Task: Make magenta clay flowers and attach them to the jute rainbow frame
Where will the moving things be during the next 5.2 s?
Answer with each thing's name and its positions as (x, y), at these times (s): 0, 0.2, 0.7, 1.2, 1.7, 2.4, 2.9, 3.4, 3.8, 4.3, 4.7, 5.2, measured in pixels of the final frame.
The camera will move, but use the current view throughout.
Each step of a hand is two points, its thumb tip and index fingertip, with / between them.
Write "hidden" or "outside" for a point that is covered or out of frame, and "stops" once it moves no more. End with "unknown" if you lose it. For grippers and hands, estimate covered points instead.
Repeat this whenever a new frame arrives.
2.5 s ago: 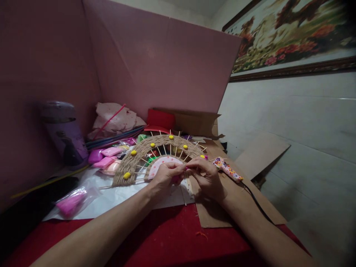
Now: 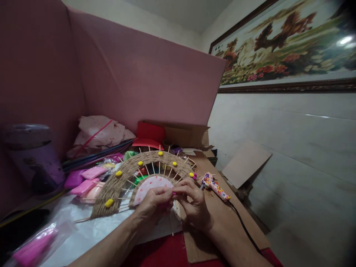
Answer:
small magenta clay petal: (174, 194) (174, 193) (174, 192) (173, 192) (173, 192) (173, 191) (173, 191) (173, 189) (193, 167) (193, 170) (193, 171) (195, 174)
left hand: (173, 190)/(173, 197) (174, 190)/(174, 197) (174, 192)/(171, 198) (172, 187)/(171, 196) (173, 189)/(170, 196) (174, 189)/(170, 197) (173, 189)/(171, 196) (172, 185)/(170, 195) (179, 206)/(184, 202) (181, 212)/(183, 216) stops
right hand: (175, 196)/(171, 192) (174, 195)/(172, 192) (175, 195)/(172, 192) (177, 194)/(173, 192) (176, 195)/(174, 194) (176, 194)/(174, 192) (176, 194)/(173, 193) (177, 191)/(174, 191) (194, 167)/(194, 168) (194, 168)/(193, 169) (194, 171)/(192, 171) (197, 174)/(191, 173)

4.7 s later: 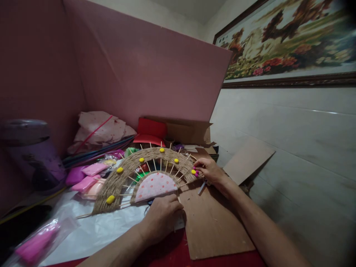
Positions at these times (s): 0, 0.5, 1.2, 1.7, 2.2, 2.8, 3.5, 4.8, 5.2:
left hand: (181, 208)/(183, 212) (182, 208)/(183, 213) (182, 209)/(182, 215) (184, 210)/(182, 216) (188, 194)/(187, 196) stops
right hand: (196, 168)/(194, 168) (199, 171)/(193, 170) (200, 171)/(193, 171) (203, 172)/(195, 172) (201, 166)/(198, 168) (194, 166)/(194, 167) (194, 166)/(194, 168) (193, 166)/(195, 167) (194, 169)/(196, 169)

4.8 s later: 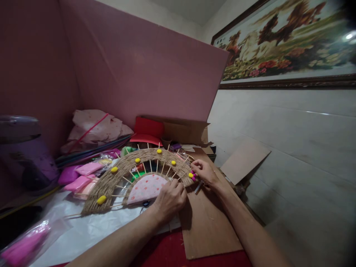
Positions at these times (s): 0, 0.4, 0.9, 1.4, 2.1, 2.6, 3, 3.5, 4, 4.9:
left hand: (184, 192)/(182, 194) (184, 192)/(183, 193) (184, 191)/(183, 192) (184, 191)/(183, 192) (183, 191)/(183, 192) (184, 191)/(183, 192) (184, 191)/(183, 193) (184, 191)/(183, 193) (184, 191)/(184, 192) (157, 180)/(163, 178)
right hand: (190, 165)/(192, 167) (191, 168)/(193, 169) (201, 173)/(192, 171) (201, 173)/(191, 170) (199, 173)/(192, 173) (200, 171)/(191, 170) (199, 173)/(190, 170) (201, 172)/(193, 171) (204, 170)/(195, 167) (156, 203)/(156, 193)

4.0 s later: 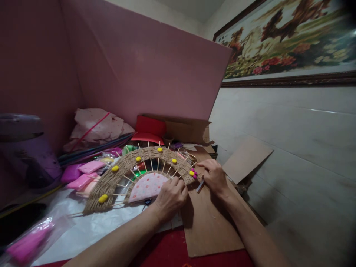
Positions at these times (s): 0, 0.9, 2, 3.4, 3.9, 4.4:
left hand: (186, 190)/(185, 191) (159, 179)/(164, 176) (165, 189)/(165, 185) (166, 190)/(165, 193) (166, 197)/(163, 193) (159, 180)/(157, 190)
right hand: (205, 168)/(196, 166) (158, 201)/(157, 191) (167, 197)/(166, 195) (168, 197)/(165, 194) (167, 199)/(162, 199) (173, 189)/(170, 187)

